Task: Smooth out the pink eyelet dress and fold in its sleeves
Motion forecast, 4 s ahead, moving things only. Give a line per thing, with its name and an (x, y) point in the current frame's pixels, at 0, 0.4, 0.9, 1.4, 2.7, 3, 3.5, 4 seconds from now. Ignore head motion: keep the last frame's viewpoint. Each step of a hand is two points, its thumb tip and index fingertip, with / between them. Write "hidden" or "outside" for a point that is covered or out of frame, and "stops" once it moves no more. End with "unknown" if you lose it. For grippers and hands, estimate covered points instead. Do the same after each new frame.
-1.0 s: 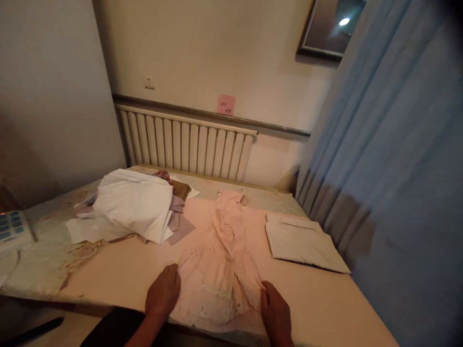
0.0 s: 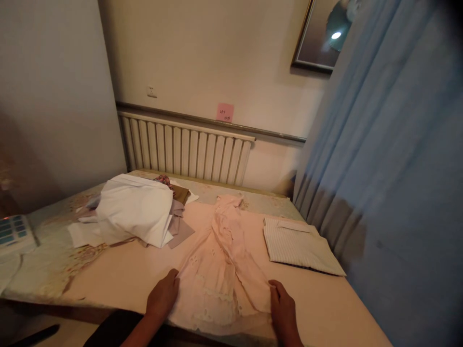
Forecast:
left hand: (176, 278)/(178, 278) (178, 296)/(183, 291) (169, 301)/(179, 288) (186, 260)/(188, 252) (191, 246)/(195, 244) (193, 246)/(195, 245) (191, 253)/(195, 246) (190, 255)/(196, 247)
right hand: (273, 287)/(268, 284) (289, 298)/(285, 294) (281, 318)/(276, 312) (265, 288)/(260, 287) (298, 242)/(300, 245) (265, 293)/(267, 298) (257, 310)/(261, 319) (306, 302)/(304, 307)

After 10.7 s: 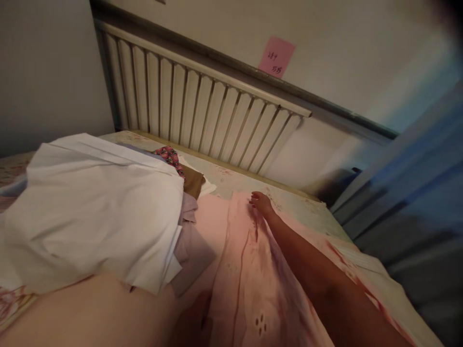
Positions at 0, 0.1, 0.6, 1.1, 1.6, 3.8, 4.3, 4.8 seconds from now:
pink eyelet dress: (264, 284) (267, 290) (287, 327) (290, 341) outside outside outside outside
left hand: (217, 313)/(217, 302) (211, 309)/(218, 300) outside/(201, 326) outside outside unknown
right hand: (251, 197)/(250, 194) (263, 209)/(261, 207) outside outside outside outside outside outside

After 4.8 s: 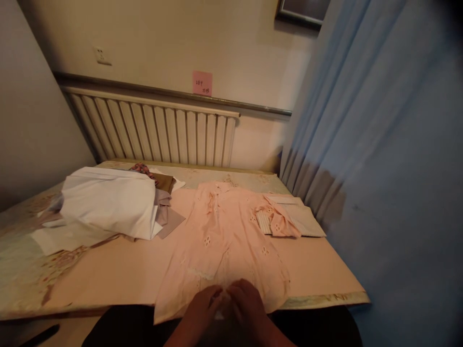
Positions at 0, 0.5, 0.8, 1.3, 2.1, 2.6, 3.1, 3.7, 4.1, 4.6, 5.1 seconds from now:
pink eyelet dress: (226, 244) (225, 244) (225, 244) (225, 244) (225, 243) (224, 241) (223, 243) (227, 242) (227, 242) (225, 241) (216, 241)
left hand: (222, 295)/(226, 291) (220, 285)/(227, 276) (232, 284)/(236, 267) (232, 290)/(238, 270) (199, 249)/(199, 248) (200, 244)/(201, 238) (195, 250)/(193, 238) (207, 258)/(207, 245) (206, 257)/(207, 245) (205, 258)/(207, 246) (203, 255)/(198, 242)
right hand: (233, 299)/(226, 296) (238, 279)/(231, 272) (250, 273)/(247, 259) (256, 272)/(254, 259) (247, 266)/(241, 256) (247, 267)/(241, 257) (247, 267)/(242, 257) (270, 242)/(265, 239) (297, 231)/(295, 232) (276, 174)/(275, 176) (211, 191)/(209, 194)

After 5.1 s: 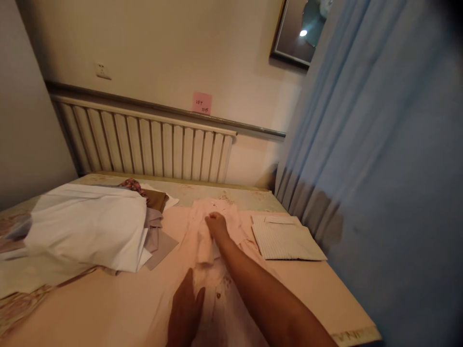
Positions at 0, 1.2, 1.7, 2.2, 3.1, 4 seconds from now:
pink eyelet dress: (216, 272) (224, 267) (218, 265) (212, 263) (214, 275) (213, 278)
left hand: (199, 289)/(194, 272) (197, 209)/(199, 207) unknown
right hand: (212, 213)/(210, 215) (286, 291)/(286, 296) unknown

